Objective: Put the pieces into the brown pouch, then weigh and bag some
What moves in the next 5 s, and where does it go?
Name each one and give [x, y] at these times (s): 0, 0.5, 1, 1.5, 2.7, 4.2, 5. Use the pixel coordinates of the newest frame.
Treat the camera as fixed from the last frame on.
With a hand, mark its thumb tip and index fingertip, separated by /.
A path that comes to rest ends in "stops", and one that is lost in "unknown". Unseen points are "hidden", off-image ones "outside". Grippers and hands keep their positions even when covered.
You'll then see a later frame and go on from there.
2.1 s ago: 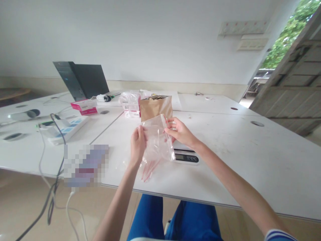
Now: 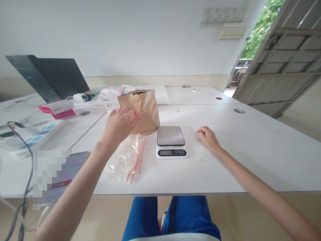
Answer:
dark dried peel piece: hidden hidden [143, 82] [173, 127] [173, 137] [206, 138] [207, 138]
left hand: [136, 114]/[135, 116] [139, 92]/[140, 94] [140, 71]/[142, 76] [174, 121]/[171, 125] [167, 120]/[170, 119] [145, 94]/[145, 96] [180, 124]/[178, 124]
right hand: [200, 132]/[195, 134] [198, 133]/[195, 136] [198, 134]/[195, 136] [197, 135]/[194, 135] [197, 135]/[195, 136] [204, 137]/[200, 135] [181, 129]/[180, 124]

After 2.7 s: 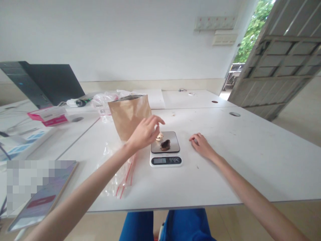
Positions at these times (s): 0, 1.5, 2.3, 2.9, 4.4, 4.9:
brown paper pouch: [130, 116] [130, 116] [130, 116] [130, 116] [140, 136] [139, 130]
dark dried peel piece: [166, 145] [201, 144] stops
tan dried peel pieces: hidden hidden [176, 133] [170, 138] hidden hidden
left hand: [158, 127]/[163, 125] [137, 100]/[137, 102] [173, 131]/[171, 131] [122, 95]/[121, 85] [134, 136]/[136, 141] [131, 121]/[132, 125]
right hand: [193, 141]/[190, 141] [198, 143]/[194, 142] [174, 137]/[173, 130] [173, 134]/[172, 135] [147, 140]/[145, 144] [158, 136]/[150, 125]

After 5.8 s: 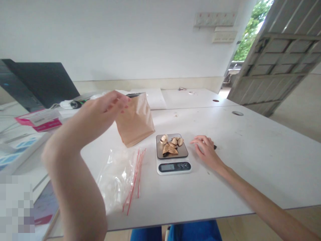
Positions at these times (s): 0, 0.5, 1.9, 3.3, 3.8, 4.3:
clear zip bag with red seal: [119, 179] [119, 179] [163, 152] [142, 139] [148, 141] [142, 137]
tan dried peel pieces: [177, 141] [177, 141] hidden [174, 140] [156, 115] [148, 137]
left hand: [125, 102]/[126, 104] [137, 157]/[131, 163] [158, 153]/[154, 147] [130, 137]/[136, 131] [136, 139]/[136, 132] [128, 138]/[128, 133]
right hand: [195, 144]/[190, 143] [203, 146]/[204, 139] [160, 141]/[161, 143] [179, 147]/[176, 141] [151, 124]/[155, 111] [169, 142]/[173, 140]

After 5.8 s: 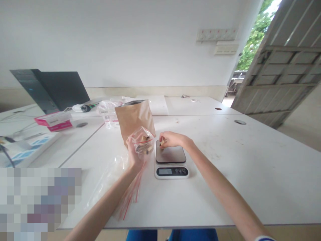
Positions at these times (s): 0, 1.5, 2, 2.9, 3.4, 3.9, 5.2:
clear zip bag with red seal: [141, 143] [161, 156] [168, 179] [169, 172] [169, 181] [171, 181] [170, 184]
left hand: [133, 136]/[138, 134] [141, 154]/[145, 146] [149, 169]/[153, 174] [146, 166]/[154, 167] [148, 164]/[154, 169] [148, 166]/[155, 168] [159, 173]/[163, 173]
right hand: [162, 148]/[160, 142] [175, 155]/[166, 150] [194, 164]/[186, 168] [189, 162]/[188, 162] [195, 167]/[188, 168] [197, 167]/[190, 170] [185, 172]/[183, 170]

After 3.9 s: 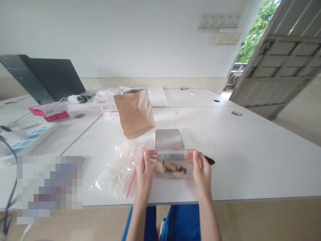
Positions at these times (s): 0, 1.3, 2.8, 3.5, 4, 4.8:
clear zip bag with red seal: [170, 165] [167, 168] [170, 171] [170, 173] [170, 172] [170, 170]
left hand: [148, 151]/[154, 154] [159, 157]/[162, 158] [162, 158]/[163, 160] [168, 163]/[169, 164] [167, 162]/[168, 162] [170, 162]/[171, 162]
right hand: [195, 151]/[188, 155] [183, 156]/[181, 155] [181, 160]/[180, 161] [177, 163]/[173, 162] [176, 161]/[173, 160] [173, 160]/[172, 161]

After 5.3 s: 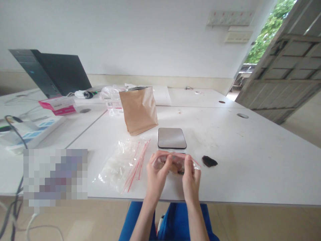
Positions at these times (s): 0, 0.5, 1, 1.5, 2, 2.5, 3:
brown paper pouch: [139, 110] [139, 110] [139, 110] [139, 110] [144, 108] [145, 112] [158, 125]
clear zip bag with red seal: [175, 163] [216, 131] [210, 131] [206, 130] stops
dark dried peel piece: [210, 161] [210, 161] [210, 161] [210, 161] [197, 145] [170, 133] [170, 133]
left hand: [172, 156]/[173, 157] [160, 153]/[167, 150] [156, 107]/[161, 105] [143, 89]/[142, 81] [140, 87]/[134, 79] [146, 102]/[140, 102] [153, 122]/[154, 128]
right hand: [185, 155]/[175, 157] [226, 120]/[215, 125] [205, 130]/[208, 123] [217, 139]/[209, 131] [190, 146]/[186, 141] [169, 102]/[167, 110] [157, 127]/[155, 132]

